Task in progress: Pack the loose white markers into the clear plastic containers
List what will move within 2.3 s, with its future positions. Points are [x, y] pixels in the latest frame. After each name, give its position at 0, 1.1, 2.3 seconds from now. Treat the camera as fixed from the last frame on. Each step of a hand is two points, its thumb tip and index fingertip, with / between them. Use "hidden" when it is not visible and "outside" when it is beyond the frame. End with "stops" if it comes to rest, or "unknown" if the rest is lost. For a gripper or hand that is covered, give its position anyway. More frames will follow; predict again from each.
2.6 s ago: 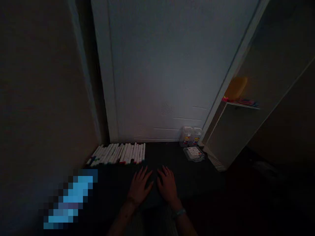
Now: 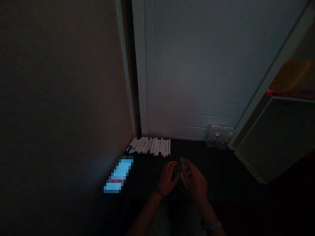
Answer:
clear plastic hinged case: [184, 174] [190, 179] [184, 177]
left hand: [179, 174]/[179, 165] [173, 175]/[176, 172] [182, 179]/[180, 165]
right hand: [184, 170]/[184, 164] [211, 166]/[209, 165] [191, 173]/[193, 162]

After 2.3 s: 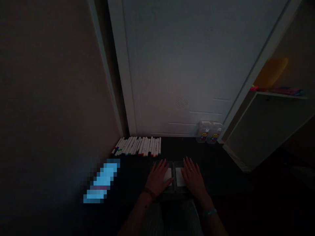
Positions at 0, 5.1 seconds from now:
right hand: [182, 171]/[183, 161] [202, 168]/[200, 164]

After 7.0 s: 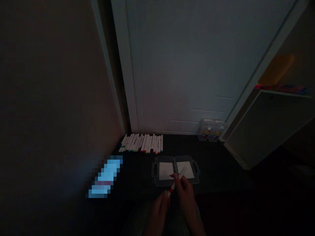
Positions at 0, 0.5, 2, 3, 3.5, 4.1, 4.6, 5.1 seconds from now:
clear plastic hinged case: [176, 170] [176, 170] [176, 170] [176, 170] [182, 171] stops
white marker with red band: [177, 181] [168, 173] [176, 184] [168, 168] [166, 170] stops
left hand: [168, 196]/[170, 193] [166, 189]/[168, 188] [169, 195]/[173, 193] [154, 169]/[155, 164] [159, 169]/[161, 164] [159, 169]/[161, 162] [159, 169]/[162, 163] [160, 169]/[164, 163]
right hand: [176, 176]/[172, 176] [168, 184]/[161, 185] [181, 173]/[175, 169] [169, 165]/[171, 156] [166, 168]/[168, 159] [165, 170]/[164, 164] [167, 173]/[164, 165] [167, 174]/[165, 165]

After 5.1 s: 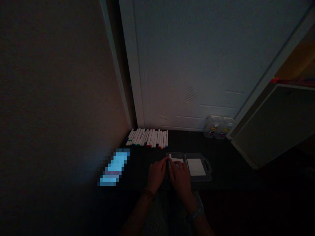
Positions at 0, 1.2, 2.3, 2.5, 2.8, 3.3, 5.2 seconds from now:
left hand: [165, 163]/[169, 157] [164, 164]/[168, 158] [165, 163]/[168, 158] [165, 163]/[168, 158] [164, 163]/[167, 158] [164, 162]/[164, 161] [131, 137]/[130, 138]
right hand: [172, 169]/[170, 159] [173, 169]/[170, 160] [174, 155]/[170, 153] [173, 156]/[170, 153] [170, 165]/[170, 155] [170, 171]/[170, 158] [183, 172]/[180, 166]

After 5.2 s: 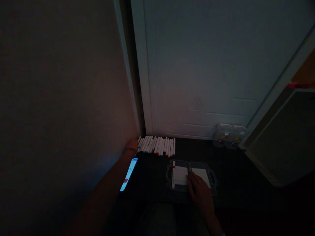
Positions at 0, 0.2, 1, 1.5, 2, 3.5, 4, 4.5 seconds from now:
white marker with blue cap: [138, 141] [138, 140] [139, 137] [166, 158] [180, 176] [178, 172] stops
right hand: [191, 183]/[187, 177] [191, 183]/[187, 177] [191, 183]/[188, 177] [192, 182]/[189, 172] [189, 182]/[188, 171] [182, 184]/[181, 176] [182, 189]/[180, 181] [181, 189]/[181, 181]

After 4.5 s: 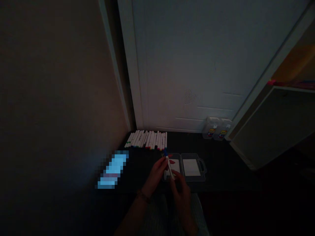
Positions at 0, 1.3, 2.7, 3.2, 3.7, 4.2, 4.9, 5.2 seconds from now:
white marker with blue cap: [169, 166] [167, 173] [169, 167] stops
left hand: [168, 160]/[170, 155] [164, 171]/[168, 162] [162, 171]/[166, 160] [163, 171]/[166, 161] [163, 171]/[166, 161] [163, 171]/[166, 161] [139, 142]/[141, 139] [126, 140]/[128, 141]
right hand: [173, 180]/[172, 172] [169, 179]/[168, 172] [171, 173]/[166, 163] [172, 174]/[166, 164] [172, 173]/[168, 164] [171, 175]/[166, 165] stops

